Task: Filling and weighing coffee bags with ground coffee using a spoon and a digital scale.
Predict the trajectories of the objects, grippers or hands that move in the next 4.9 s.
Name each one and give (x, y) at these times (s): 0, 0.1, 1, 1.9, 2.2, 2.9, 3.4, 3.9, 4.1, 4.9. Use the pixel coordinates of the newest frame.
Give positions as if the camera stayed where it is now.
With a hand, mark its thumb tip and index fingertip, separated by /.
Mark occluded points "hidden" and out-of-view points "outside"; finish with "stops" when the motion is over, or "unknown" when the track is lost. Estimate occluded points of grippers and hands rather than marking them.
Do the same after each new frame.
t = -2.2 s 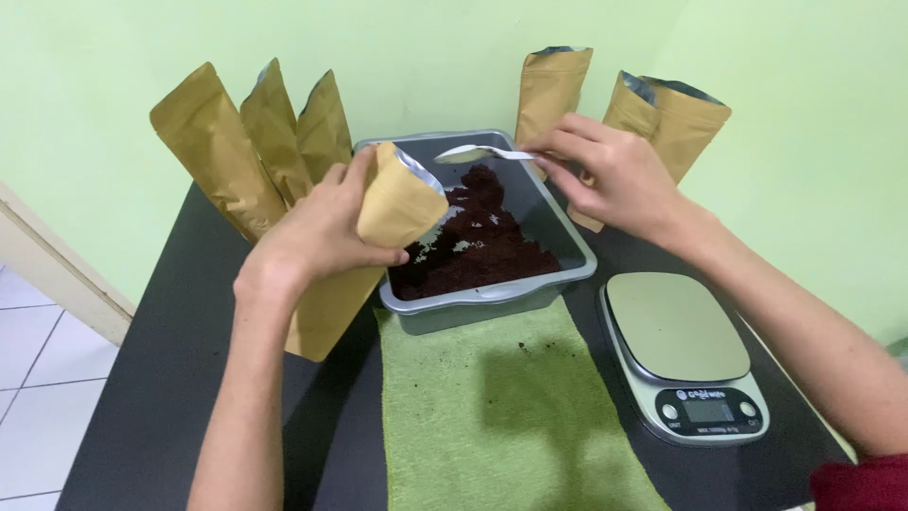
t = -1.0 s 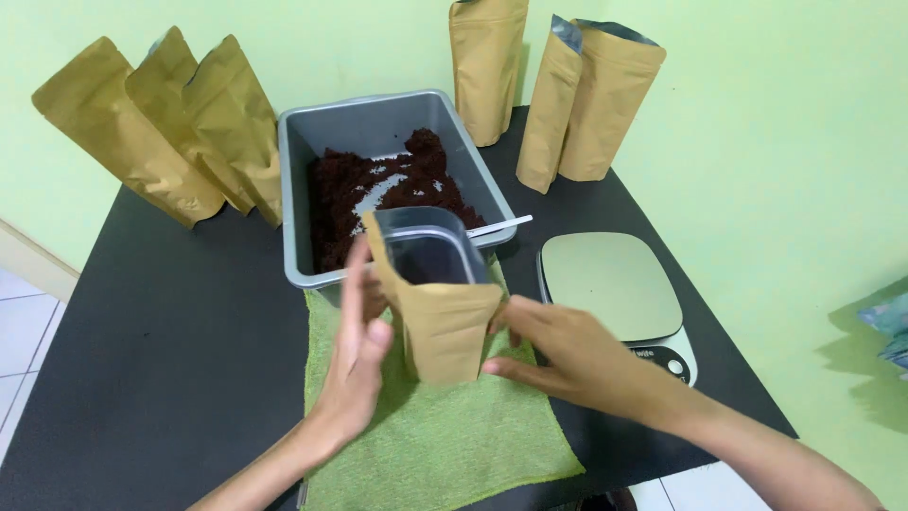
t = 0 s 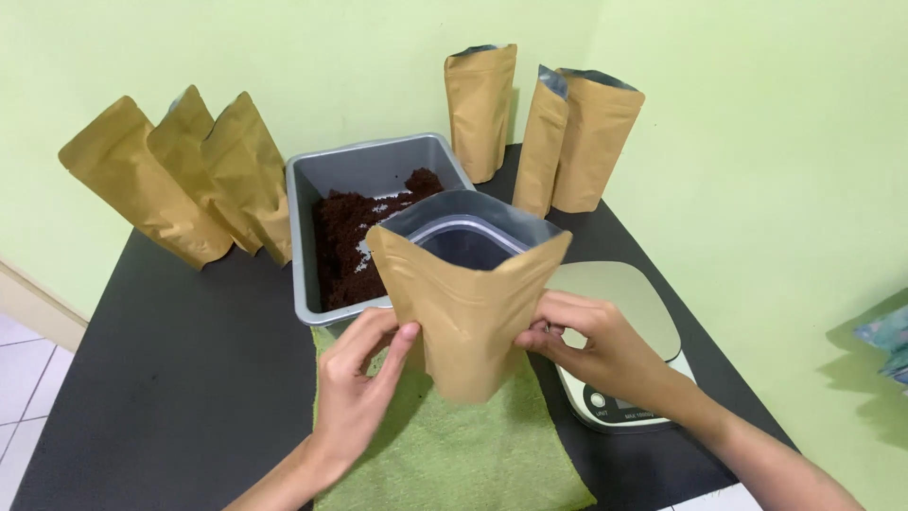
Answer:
kraft paper coffee pouch: (468, 301) (459, 338) (486, 313) (634, 234) (634, 234) (634, 234) (634, 234) (621, 252) (516, 282) (398, 336)
white plastic spoon: (483, 260) (483, 260) (483, 260) (483, 260) (483, 260) (483, 260) (483, 260) (483, 260) (483, 260) (454, 236)
left hand: (415, 336)/(422, 317) (415, 356)/(409, 317) (432, 350)/(434, 346) (544, 323)/(554, 311) (524, 454)/(504, 469) (504, 460)/(504, 478) (559, 369)/(549, 321) (632, 374)/(541, 253) (571, 395)/(505, 273) (414, 394)/(349, 308)
right hand: (520, 338)/(533, 345) (518, 355)/(513, 334) (528, 349)/(526, 351) (708, 297)/(702, 281) (733, 351)/(726, 336) (723, 359)/(707, 351) (702, 319)/(695, 287) (652, 290)/(661, 310) (546, 348)/(558, 354) (497, 229)/(484, 231)

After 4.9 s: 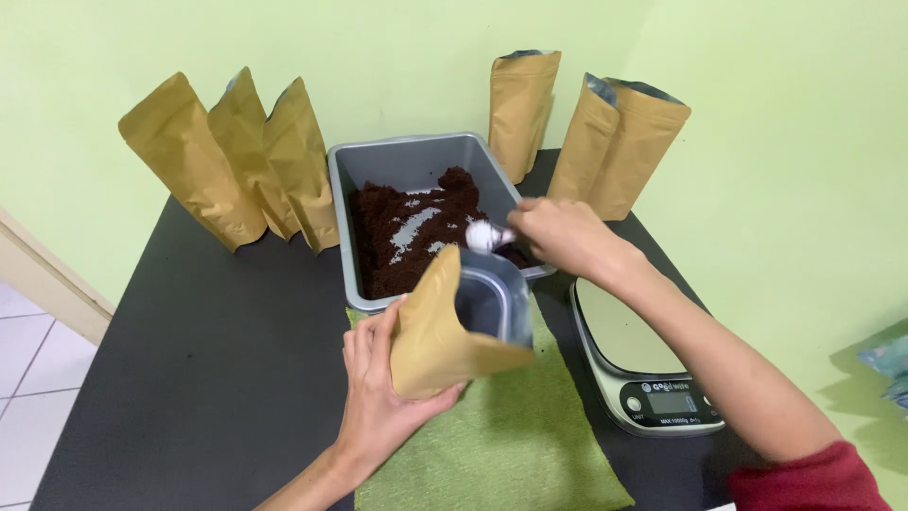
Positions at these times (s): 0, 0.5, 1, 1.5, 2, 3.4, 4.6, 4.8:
kraft paper coffee pouch: (454, 329) (450, 323) (449, 331) (458, 330) (456, 329) (452, 326) (433, 322) (419, 319)
white plastic spoon: (499, 236) (551, 241) (523, 281) (495, 319) (525, 299) (486, 296) (537, 243) (546, 209)
left hand: (462, 389)/(403, 299) (461, 382)/(396, 298) (461, 380)/(402, 306) (460, 385)/(407, 309) (460, 385)/(403, 306) (458, 382)/(399, 307) (453, 381)/(384, 308) (448, 374)/(378, 305)
right hand: (543, 232)/(529, 233) (618, 256)/(572, 245) (490, 317)/(513, 317) (491, 311)/(536, 321) (552, 275)/(563, 303) (525, 295)/(531, 292) (588, 219)/(584, 231) (594, 191)/(593, 211)

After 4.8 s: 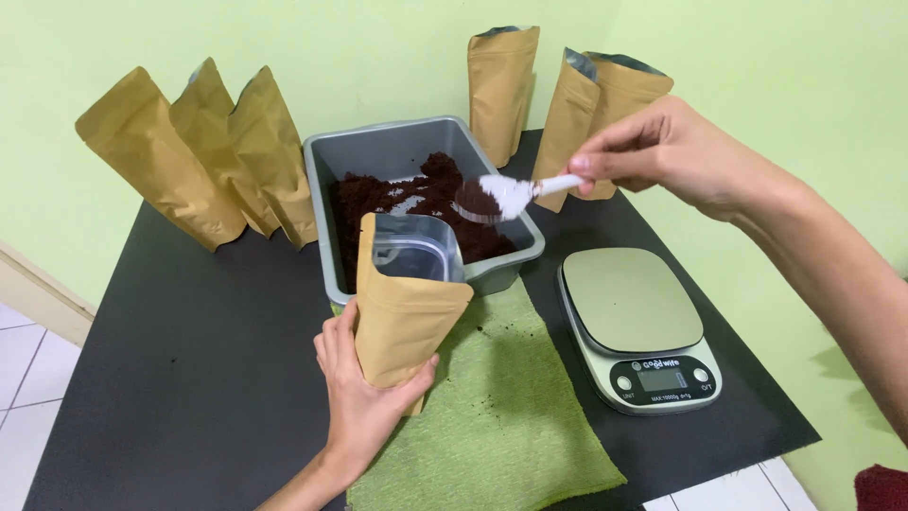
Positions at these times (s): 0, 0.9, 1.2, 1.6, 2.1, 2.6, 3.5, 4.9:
kraft paper coffee pouch: (404, 309) (481, 279) (483, 307) (500, 303) (497, 302) (629, 234) (668, 222) (668, 222)
white plastic spoon: (522, 192) (544, 238) stops
left hand: (435, 364)/(360, 298) (538, 349)/(409, 260) (434, 312)/(445, 302) (441, 320)/(433, 281) (457, 339)/(441, 295) (575, 261)/(578, 265) (574, 443)/(565, 455) (553, 431)/(549, 452)
right hand: (570, 170)/(571, 191) (558, 290)/(551, 288) (523, 338)/(542, 345) (542, 318)/(551, 316) (548, 311)/(536, 294) (663, 276)/(656, 276) (746, 328)/(745, 319) (719, 255)/(712, 227)

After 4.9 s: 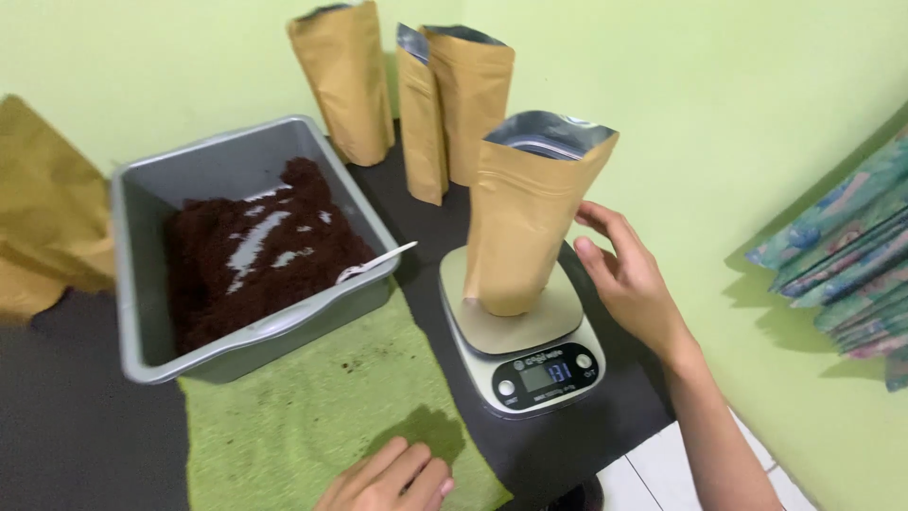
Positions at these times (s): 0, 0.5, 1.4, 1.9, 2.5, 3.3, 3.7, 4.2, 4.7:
kraft paper coffee pouch: (528, 216) (504, 257) (332, 351) (326, 374) (311, 402) (315, 423) (303, 407) (300, 414) (316, 412)
left hand: (433, 466)/(429, 491) (371, 445)/(339, 345) (254, 410)/(275, 380) (343, 405)/(304, 366) (294, 375)/(287, 345) (275, 440)/(294, 380) (196, 416)/(205, 394) (207, 430)/(217, 388) (245, 413)/(256, 387)
right hand: (582, 241)/(576, 208) (556, 276)/(572, 277) (391, 349)/(379, 336) (354, 357)/(366, 270) (355, 332)/(355, 304) (388, 346)/(388, 338) (397, 316)/(390, 311) (393, 328)/(390, 324) (384, 338)/(384, 317)

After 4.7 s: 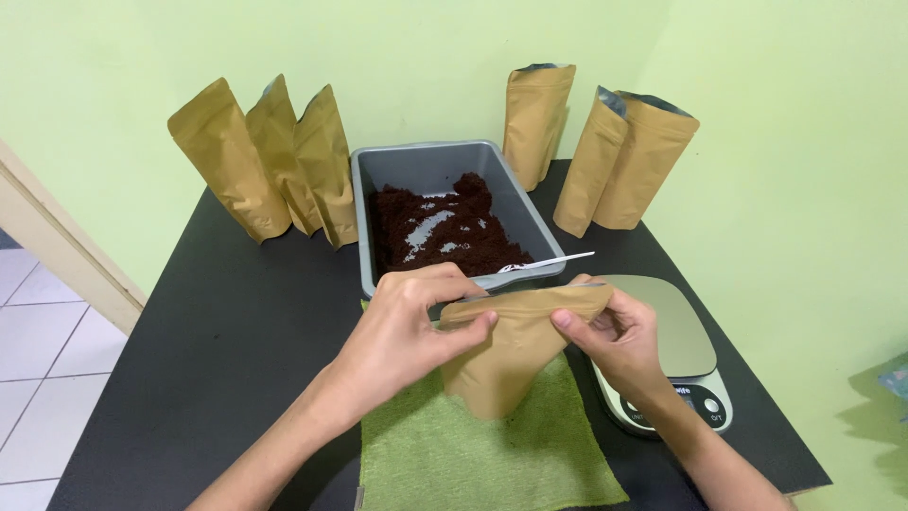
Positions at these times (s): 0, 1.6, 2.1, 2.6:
kraft paper coffee pouch: (511, 348) (486, 386) hidden hidden
left hand: (490, 322)/(498, 307) (446, 345)/(465, 340) unknown
right hand: (552, 317)/(554, 302) (610, 332)/(604, 347) (799, 423)/(776, 431) (784, 423)/(758, 416)

